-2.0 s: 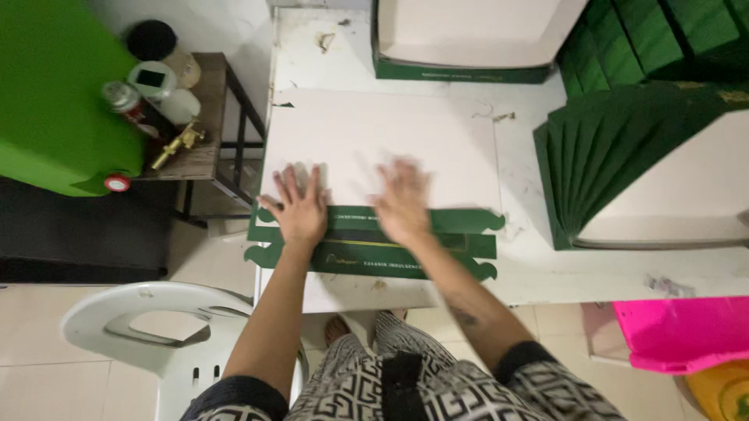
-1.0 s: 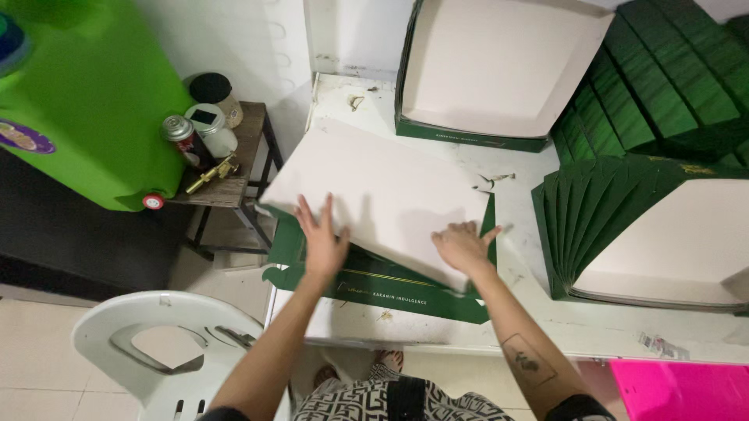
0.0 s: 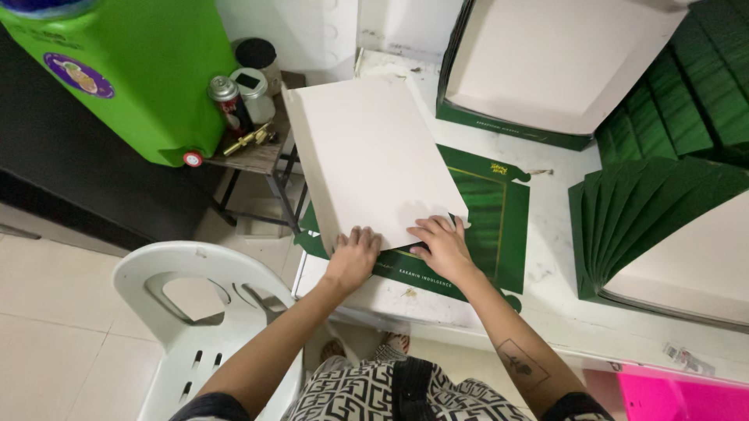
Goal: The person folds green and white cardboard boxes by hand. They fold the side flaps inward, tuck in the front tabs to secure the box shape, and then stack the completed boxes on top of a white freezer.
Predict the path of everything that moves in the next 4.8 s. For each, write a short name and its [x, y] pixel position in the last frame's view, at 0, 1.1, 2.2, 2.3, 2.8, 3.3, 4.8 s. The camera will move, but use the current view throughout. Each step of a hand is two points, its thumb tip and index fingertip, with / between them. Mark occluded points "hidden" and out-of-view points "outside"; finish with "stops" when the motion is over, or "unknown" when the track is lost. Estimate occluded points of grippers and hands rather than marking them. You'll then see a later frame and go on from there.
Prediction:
green and white cardboard box: [372, 164] [373, 171] [340, 170] [340, 167] [358, 175] [350, 176] [361, 177]
left hand: [370, 253]/[373, 234] [362, 238]/[350, 205] [393, 251]/[374, 215] [396, 257]/[377, 213] [337, 263]/[358, 231] [307, 256]/[303, 230] [360, 233]/[357, 199]
right hand: [413, 252]/[410, 232] [342, 231]/[346, 199] [388, 218]/[393, 209] [388, 220]/[390, 212] [401, 226]/[396, 202] [384, 243]/[381, 229] [340, 226]/[342, 195]

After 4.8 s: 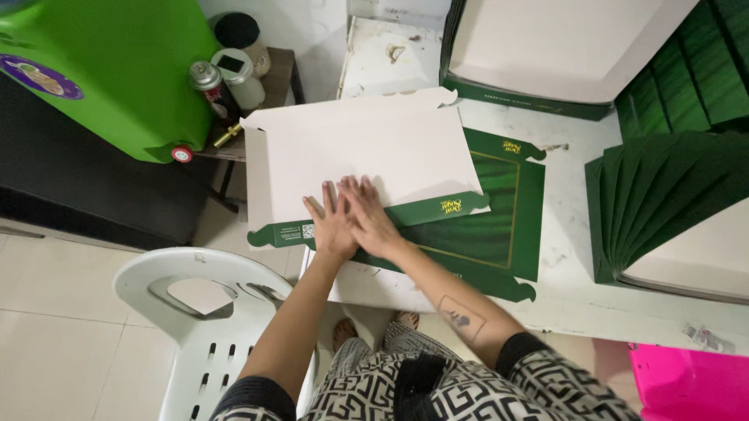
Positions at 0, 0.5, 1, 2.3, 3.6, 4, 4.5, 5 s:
green and white cardboard box: [360, 161] [357, 166] [346, 170] [386, 180] [397, 161] [396, 161] [388, 168] [386, 177]
left hand: [362, 222]/[357, 185] [339, 204]/[325, 177] [321, 222]/[300, 193] [350, 210]/[327, 181] [403, 232]/[390, 204] [402, 229]/[390, 202] [383, 245]/[379, 213] [422, 262]/[416, 249]
right hand: [340, 216]/[341, 183] [432, 202]/[442, 177] [427, 202]/[431, 197] [432, 282]/[430, 238] [403, 218]/[410, 188] [437, 204]/[446, 176] [427, 231]/[434, 208] [486, 254]/[470, 240]

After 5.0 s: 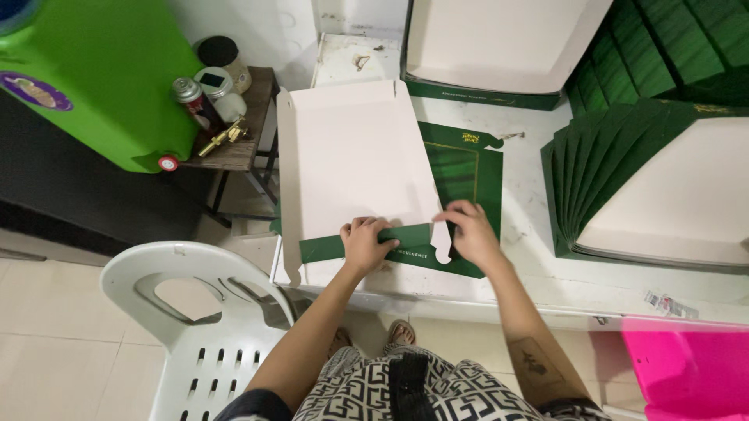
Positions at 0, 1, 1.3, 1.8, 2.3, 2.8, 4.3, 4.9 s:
green and white cardboard box: [357, 167] [356, 167] [355, 170] [350, 170] [349, 167] [350, 163] [346, 158] [342, 159]
left hand: [396, 244]/[390, 233] [406, 244]/[402, 231] [401, 251]/[396, 234] [402, 249]/[403, 231] [401, 246]/[403, 232] [365, 235]/[378, 223] [307, 249]/[307, 248] [290, 248]/[299, 240]
right hand: [453, 231]/[437, 219] [434, 242]/[436, 230] [432, 239]/[441, 235] [429, 234]/[439, 236] [423, 237]/[429, 237] [424, 240]/[434, 223] [324, 241]/[334, 240] [407, 189]/[419, 177]

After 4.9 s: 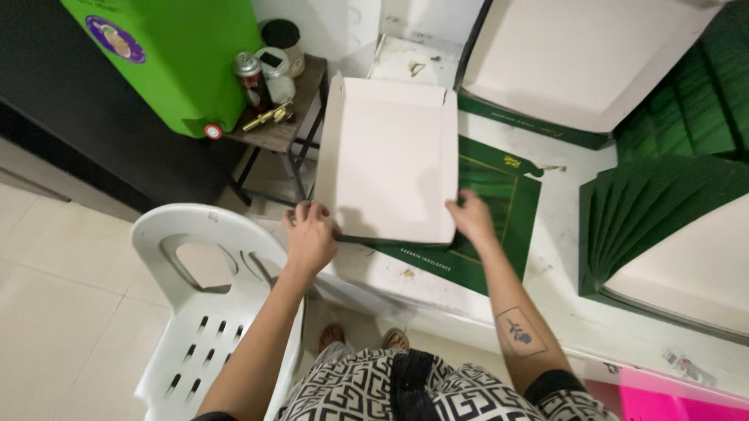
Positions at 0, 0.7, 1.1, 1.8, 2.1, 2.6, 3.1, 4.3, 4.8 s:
green and white cardboard box: [392, 160] [359, 164] [383, 175] [387, 181] [391, 165] [396, 161] [404, 157] stops
left hand: [329, 237]/[340, 231] [355, 247]/[375, 230] [319, 247]/[336, 238] [361, 227]/[344, 194] [346, 230]/[345, 184] [413, 250]/[409, 226] [419, 225]/[415, 231] [421, 228]/[417, 231] [366, 229]/[385, 217]
right hand: [447, 200]/[461, 191] [431, 198]/[433, 194] [470, 196]/[500, 178] [464, 223]/[471, 208] [449, 236]/[441, 229] [479, 240]/[474, 216] [461, 241]/[471, 236] [445, 239]/[459, 236] [448, 234]/[465, 223]

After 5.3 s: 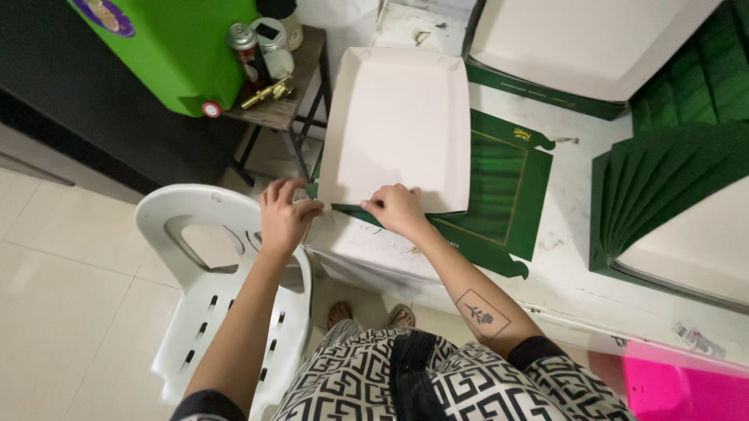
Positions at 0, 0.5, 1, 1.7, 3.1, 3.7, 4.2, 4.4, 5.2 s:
green and white cardboard box: [400, 131] [399, 130] [399, 132] [401, 127] [468, 172] [489, 143] outside outside [584, 3]
left hand: [320, 214]/[320, 206] [324, 203]/[322, 202] [326, 202]/[324, 201] [339, 197]/[336, 195] [352, 173]/[345, 158] [367, 150]/[368, 142] [457, 31]/[456, 22] [476, 43]/[476, 36] [470, 24]/[466, 24]
right hand: [362, 205]/[373, 214] [365, 196]/[373, 207] [360, 202]/[360, 208] [359, 209]/[362, 204] [559, 245]/[555, 223] [558, 239]/[567, 224] [680, 100]/[691, 96] [702, 94]/[708, 92] [633, 100]/[630, 108]

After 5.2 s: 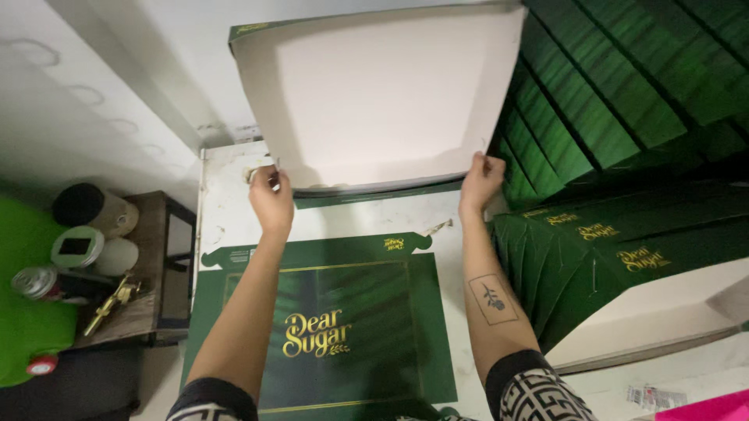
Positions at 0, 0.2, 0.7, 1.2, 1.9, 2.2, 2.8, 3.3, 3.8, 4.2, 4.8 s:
green and white cardboard box: [380, 99] [374, 101] [379, 112] [382, 112] [377, 118] [360, 127] [342, 113] [328, 108] [344, 111] [379, 116] [379, 115]
stack of nested green and white boxes: [380, 194] [380, 194] [380, 194] [380, 194] [377, 119] [360, 130] [343, 129] [316, 148] [341, 138] [377, 133] [379, 127]
left hand: [281, 171]/[278, 171] [279, 171]/[275, 170] [279, 176]/[277, 180] [287, 176]/[265, 155] [291, 184]/[290, 185] [278, 200]/[272, 199] [249, 214]/[240, 205] [119, 266]/[194, 232] [227, 250]/[251, 237] [287, 219]/[282, 214] [295, 216]/[284, 211]
right hand: [479, 154]/[482, 158] [474, 154]/[478, 159] [470, 164]/[477, 165] [480, 150]/[487, 149] [460, 167]/[467, 171] [457, 167]/[463, 174] [449, 173]/[446, 174] [430, 172]/[421, 172] [444, 182]/[439, 182] [459, 185]/[460, 182] [463, 172]/[466, 167]

